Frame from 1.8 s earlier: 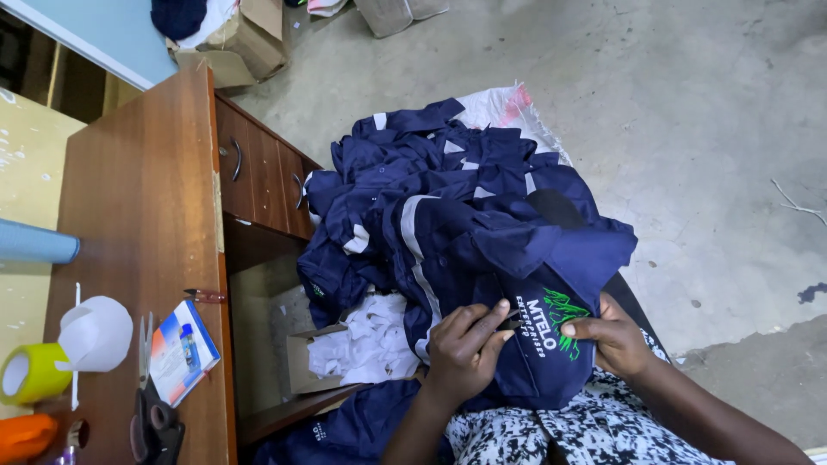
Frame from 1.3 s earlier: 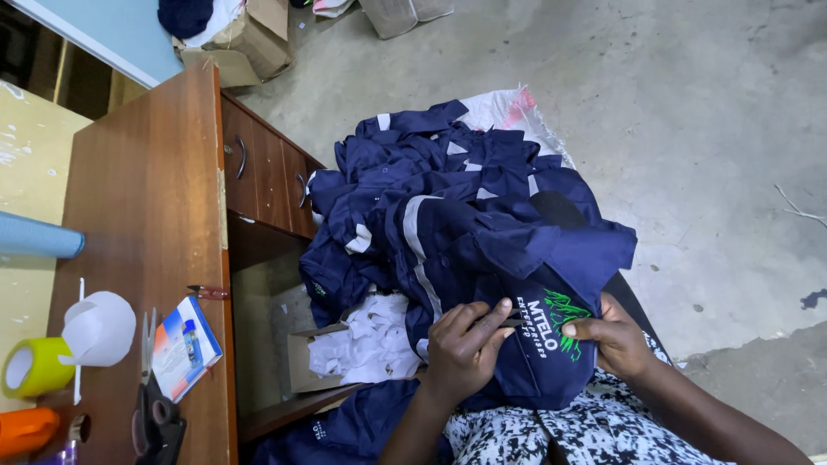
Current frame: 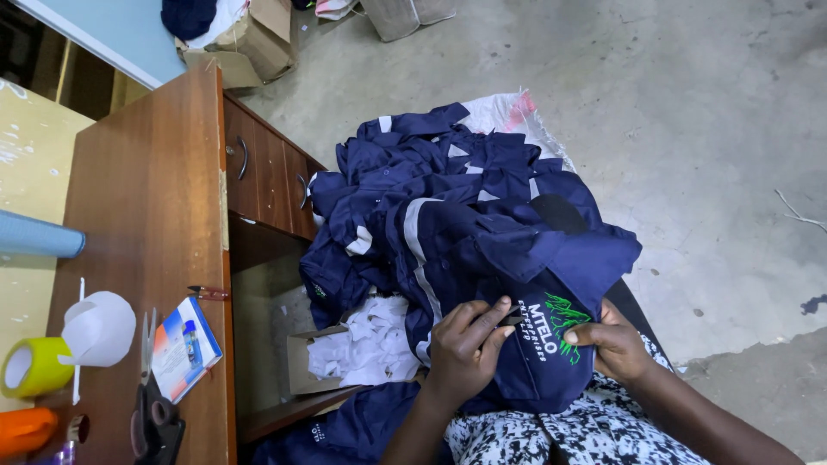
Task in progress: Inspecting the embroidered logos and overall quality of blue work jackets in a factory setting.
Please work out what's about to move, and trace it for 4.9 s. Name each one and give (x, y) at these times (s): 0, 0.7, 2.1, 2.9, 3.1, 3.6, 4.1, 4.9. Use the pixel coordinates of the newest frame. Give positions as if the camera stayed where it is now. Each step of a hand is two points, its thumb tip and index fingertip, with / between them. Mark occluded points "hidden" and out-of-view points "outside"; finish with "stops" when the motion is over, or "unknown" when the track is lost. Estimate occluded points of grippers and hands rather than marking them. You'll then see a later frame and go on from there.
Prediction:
small purple thread snips: (509, 319) (505, 319) (499, 327) (507, 336) (506, 332) (510, 329) (508, 326) (515, 339)
left hand: (509, 323)/(508, 299) (505, 320)/(500, 299) (503, 330)/(498, 307) (510, 339)/(506, 315) (506, 331)/(506, 318) (507, 329)/(505, 311) (507, 327)/(504, 311) (512, 344)/(507, 319)
right hand: (566, 336)/(553, 295) (564, 339)/(550, 292) (563, 317)/(546, 289) (564, 300)/(549, 299) stops

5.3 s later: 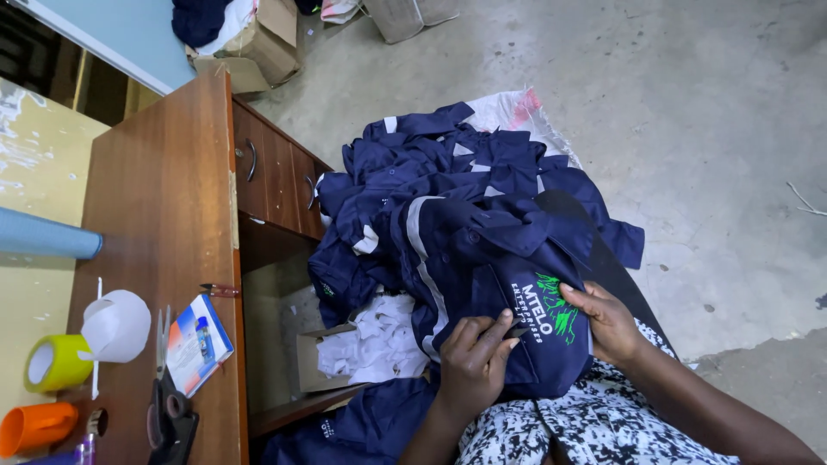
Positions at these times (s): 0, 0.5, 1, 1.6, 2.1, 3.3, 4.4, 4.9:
small purple thread snips: (513, 331) (509, 325) (513, 321) (506, 313) (504, 311) (502, 299) (533, 352) (530, 355)
left hand: (511, 335)/(507, 310) (509, 328)/(505, 308) (508, 324)/(508, 307) (508, 317)/(504, 295) (505, 315)/(501, 293) (499, 301)/(499, 286) (540, 357)/(531, 328) (541, 352)/(533, 329)
right hand: (563, 288)/(552, 290) (561, 290)/(544, 290) (563, 290)/(546, 290) (564, 293)/(544, 285) (564, 295)/(542, 279) (562, 303)/(541, 280) (555, 299)/(551, 308) (553, 300)/(546, 307)

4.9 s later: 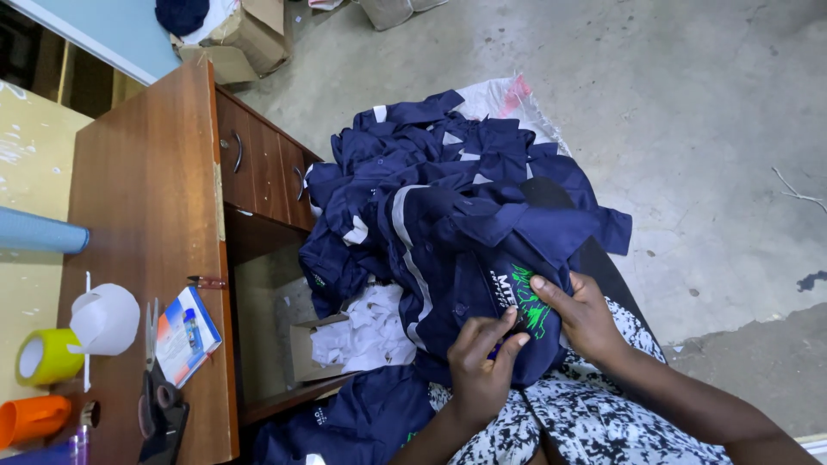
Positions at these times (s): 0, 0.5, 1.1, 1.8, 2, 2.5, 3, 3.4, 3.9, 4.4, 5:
navy work jacket with logo: (486, 265) (486, 263) (486, 266) (483, 264) (484, 263) (483, 264) (485, 264) (486, 265) (491, 260) (495, 255) (491, 242)
small purple thread snips: (509, 335) (513, 322) (516, 320) (507, 344) (510, 342) (514, 334) (514, 332) (522, 330) (510, 393) (502, 360) (467, 301)
left hand: (520, 332)/(512, 309) (516, 329)/(508, 310) (515, 325)/(512, 306) (525, 344)/(513, 315) (526, 342)/(515, 316) (526, 339)/(519, 319) (522, 337)/(512, 315) (521, 336)/(517, 315) (511, 396)/(551, 386) (521, 358)/(539, 351) (476, 299)/(507, 269)
right hand: (533, 281)/(527, 288) (532, 281)/(523, 282) (533, 279)/(547, 300) (530, 283)/(556, 303) (530, 283)/(547, 303) (530, 285)/(545, 302) (531, 287)/(549, 306) (533, 286)/(562, 309) (566, 241)/(528, 236) (571, 226)/(532, 235) (541, 229)/(506, 245)

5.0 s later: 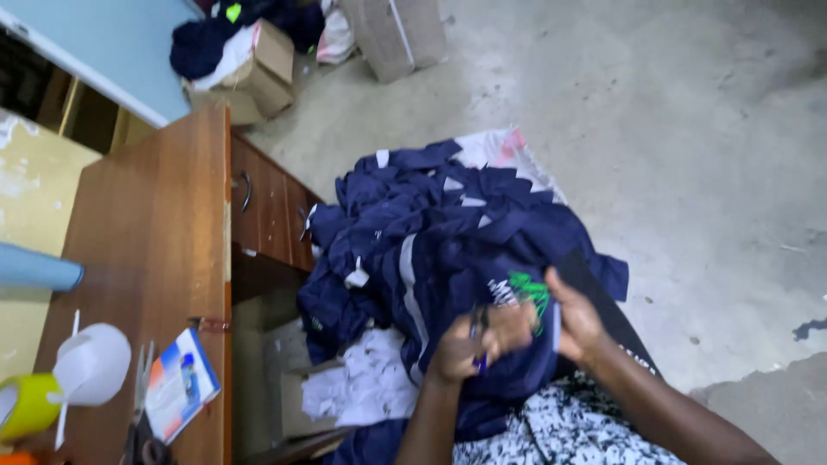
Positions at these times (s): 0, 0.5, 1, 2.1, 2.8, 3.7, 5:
navy work jacket with logo: (498, 284) (493, 295) (493, 305) (571, 288) (518, 282) (499, 267) hidden
navy work jacket with logo: (357, 252) (357, 252) (357, 252) (357, 252) (357, 252) (391, 166) (490, 283)
small purple thread snips: (479, 342) (452, 365) hidden hidden hidden (407, 222) hidden
left hand: (490, 340)/(517, 310) (461, 360)/(480, 328) (368, 331)/(354, 312) (516, 287)/(516, 287) (364, 297)/(363, 297) (434, 207)/(428, 201) (503, 369)/(503, 359)
right hand: (547, 272)/(513, 287) (557, 269)/(525, 272) (558, 289)/(544, 286) unknown

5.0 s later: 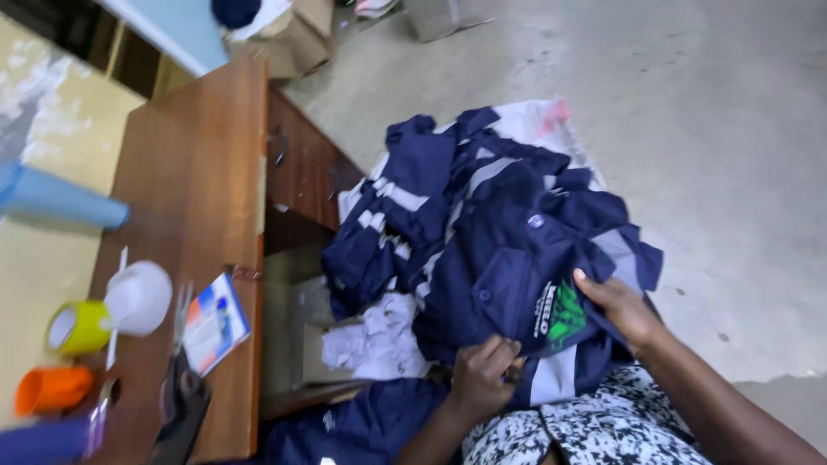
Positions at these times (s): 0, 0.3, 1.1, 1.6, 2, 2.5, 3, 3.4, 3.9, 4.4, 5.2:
small purple thread snips: hidden (488, 353) (503, 309) (508, 313) (502, 316) (505, 311) (511, 306) (515, 309) (507, 309) (517, 304) (520, 288)
left hand: (520, 357)/(521, 347) (506, 374)/(507, 321) (509, 321)/(522, 296) (516, 322)/(524, 297) (509, 324)/(516, 302) (507, 319)/(514, 299) (511, 311)/(516, 291) (512, 312)/(518, 296) (504, 317)/(509, 295) (513, 309)/(521, 293) (519, 293)/(524, 274)
right hand: (574, 279)/(557, 285) (564, 324)/(552, 305) (572, 323)/(556, 308) (566, 320)/(551, 315) (563, 318)/(549, 305) (568, 321)/(556, 300) (571, 320)/(560, 306) (564, 320)/(549, 304) (565, 324)/(550, 302) (567, 323)/(556, 299) (565, 316)/(558, 284)

